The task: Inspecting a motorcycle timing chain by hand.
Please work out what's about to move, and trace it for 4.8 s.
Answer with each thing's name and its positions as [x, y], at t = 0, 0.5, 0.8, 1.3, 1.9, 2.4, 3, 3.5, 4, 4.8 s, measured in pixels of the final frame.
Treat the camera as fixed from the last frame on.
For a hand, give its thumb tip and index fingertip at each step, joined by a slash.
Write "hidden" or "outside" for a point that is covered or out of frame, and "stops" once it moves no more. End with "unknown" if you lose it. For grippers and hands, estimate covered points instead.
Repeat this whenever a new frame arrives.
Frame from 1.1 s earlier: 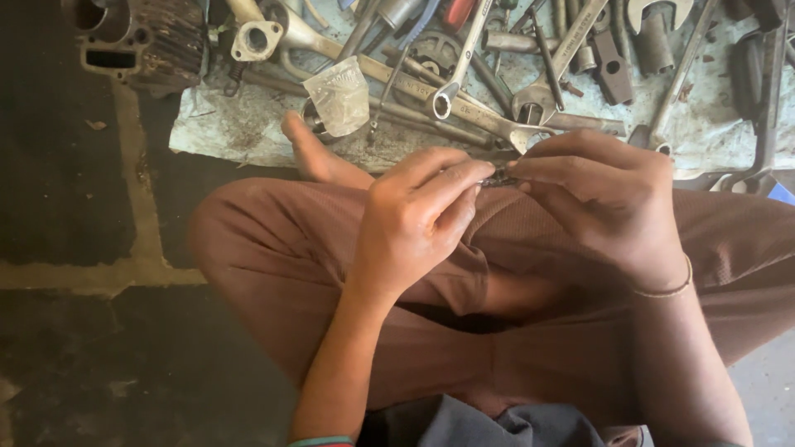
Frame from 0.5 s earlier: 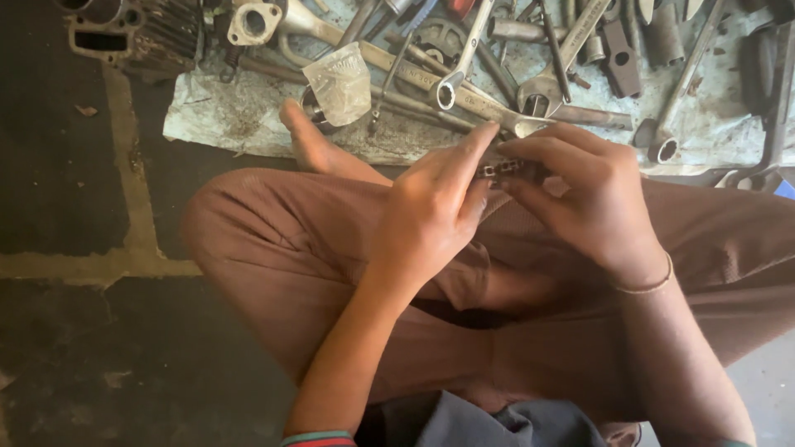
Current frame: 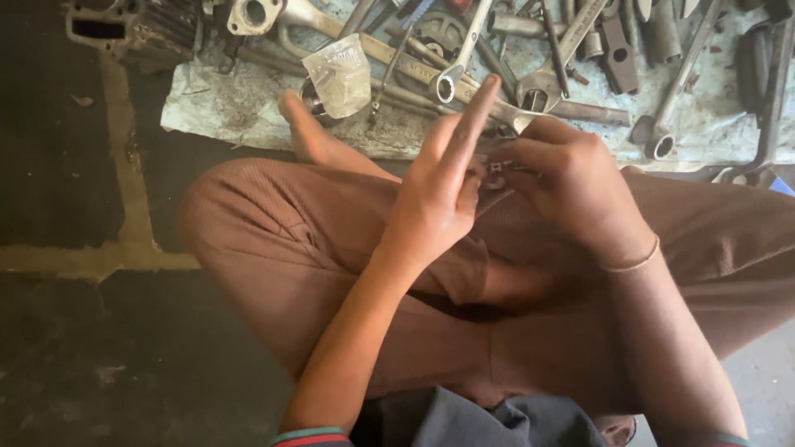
metal timing chain: [497, 169] [509, 180] [462, 210] [483, 208] [477, 198] [458, 209] [444, 213] [431, 214] [526, 189] [555, 176]
left hand: [473, 174]/[487, 94] [395, 124]/[485, 94] [379, 131]/[485, 85] [397, 126]/[508, 79] [387, 125]/[488, 73] [377, 141]/[465, 89] [376, 142]/[460, 95] [372, 141]/[455, 88] [380, 142]/[453, 89] [376, 136]/[440, 80]
right hand: [504, 179]/[495, 153] [548, 162]/[535, 134] [493, 196]/[483, 163] [425, 242]/[447, 148] [443, 257]/[458, 179] [443, 255]/[456, 150] [438, 255]/[429, 171] [423, 243]/[423, 185] [550, 183]/[512, 166] [616, 118]/[542, 188]

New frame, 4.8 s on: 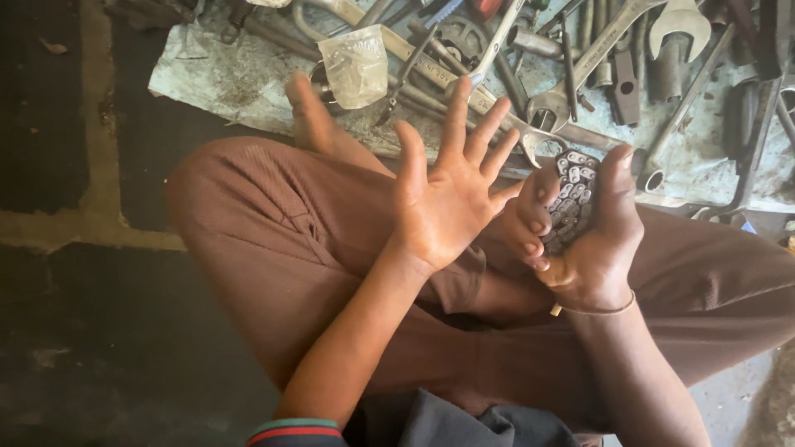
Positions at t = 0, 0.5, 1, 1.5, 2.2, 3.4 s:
metal timing chain: [570, 199] [537, 168] [545, 162] [571, 146] [613, 151] outside
left hand: [390, 129]/[461, 80] [396, 121]/[464, 86] [393, 121]/[454, 74] [398, 124]/[442, 79] [420, 124]/[434, 81] outside
right hand: [640, 150]/[556, 209] [642, 128]/[510, 117] [676, 152]/[558, 81] [647, 148]/[590, 83] [762, 142]/[692, 80] unknown

